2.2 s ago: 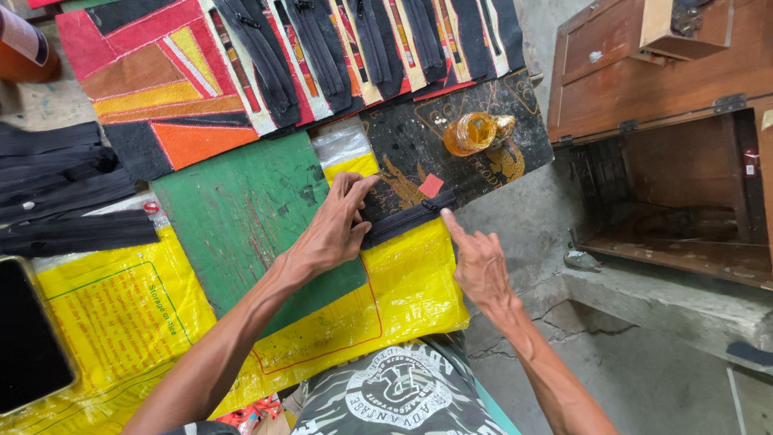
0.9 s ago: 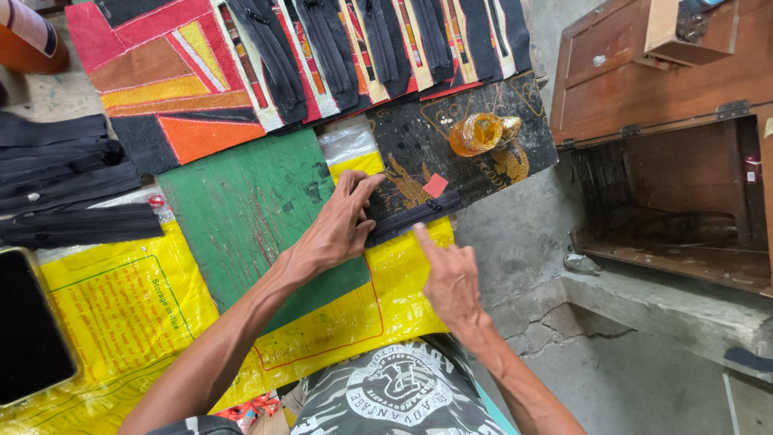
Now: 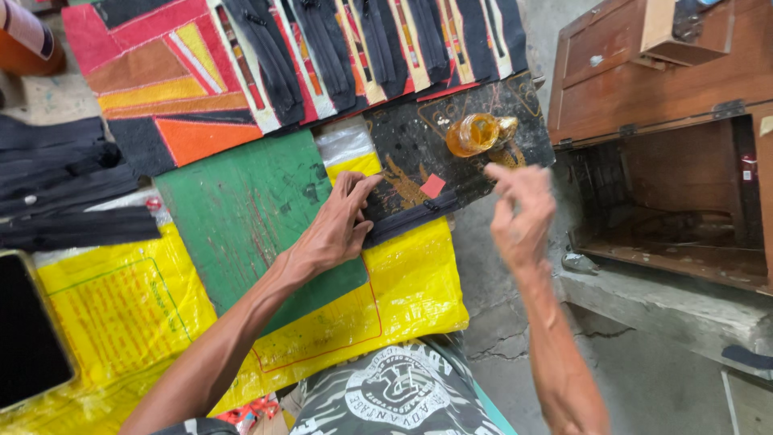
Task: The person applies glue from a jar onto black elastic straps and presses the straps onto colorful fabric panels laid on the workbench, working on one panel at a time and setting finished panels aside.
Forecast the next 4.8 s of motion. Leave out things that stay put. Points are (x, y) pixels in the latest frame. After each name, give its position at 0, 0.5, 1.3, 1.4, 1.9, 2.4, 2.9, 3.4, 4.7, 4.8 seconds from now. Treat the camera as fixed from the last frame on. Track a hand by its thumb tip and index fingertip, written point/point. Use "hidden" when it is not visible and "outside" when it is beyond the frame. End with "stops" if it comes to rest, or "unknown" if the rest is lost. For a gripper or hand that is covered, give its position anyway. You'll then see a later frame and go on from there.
black zipper strap: (409, 217) (409, 217) (409, 217) (409, 217) (409, 217) (418, 214) (421, 200) (474, 32) (469, 21) (469, 21)
left hand: (365, 226)/(379, 176) (367, 227)/(381, 178) (366, 225)/(382, 177) (366, 226)/(382, 176) (364, 227)/(381, 176) (423, 220)/(423, 213) (425, 222)/(422, 213) (476, 41)/(463, 41) (350, 69)/(338, 88) (268, 108)/(247, 57)
right hand: (505, 195)/(487, 176) (505, 151)/(495, 147) (439, 274)/(445, 214) (430, 283)/(428, 222) (400, 286)/(379, 235) (378, 304)/(373, 253) (432, 284)/(416, 249) (521, 213)/(530, 166) (493, 222)/(490, 179) (488, 217)/(492, 173)

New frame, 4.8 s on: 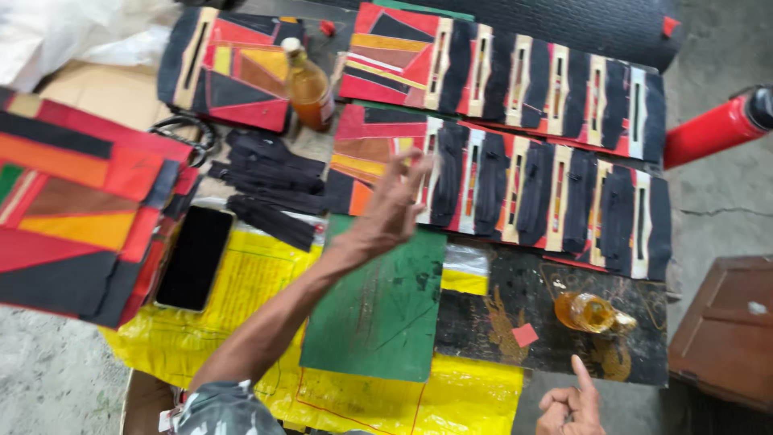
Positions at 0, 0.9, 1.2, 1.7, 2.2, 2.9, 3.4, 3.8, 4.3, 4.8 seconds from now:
black zipper strap: (274, 219) (280, 229) (270, 227) (453, 353) (495, 352) stops
left hand: (419, 205)/(427, 168) (314, 233)/(321, 225) (288, 183)/(288, 177) (496, 331)/(496, 332) (459, 332)/(469, 337) (460, 340)/(457, 339) (449, 352)/(452, 332) (449, 353)/(454, 329) stops
right hand: (561, 401)/(585, 359) (557, 403)/(560, 357) (554, 403)/(557, 356) (505, 356)/(546, 314) (541, 367)/(580, 347) (539, 366)/(581, 351) (532, 367)/(575, 350) (533, 369)/(569, 355) (519, 365)/(575, 371) (494, 361)/(568, 367)

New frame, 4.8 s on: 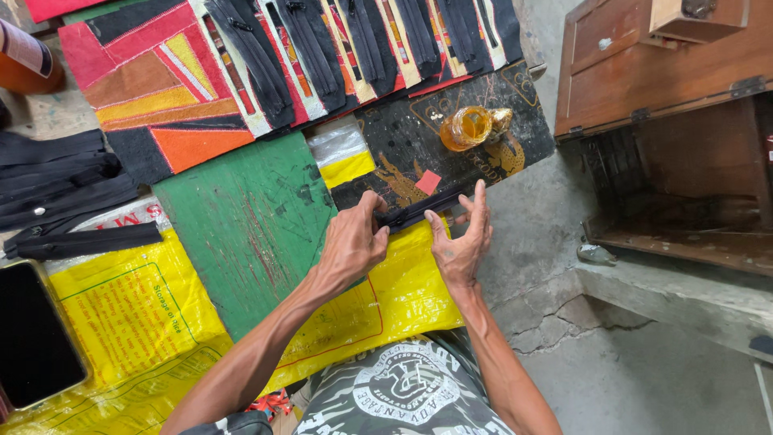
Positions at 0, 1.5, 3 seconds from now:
left hand: (385, 231)/(379, 208) (377, 230)/(405, 214) (369, 237)/(406, 224)
right hand: (426, 216)/(484, 182) (498, 166)/(477, 137) (459, 257)/(468, 202)

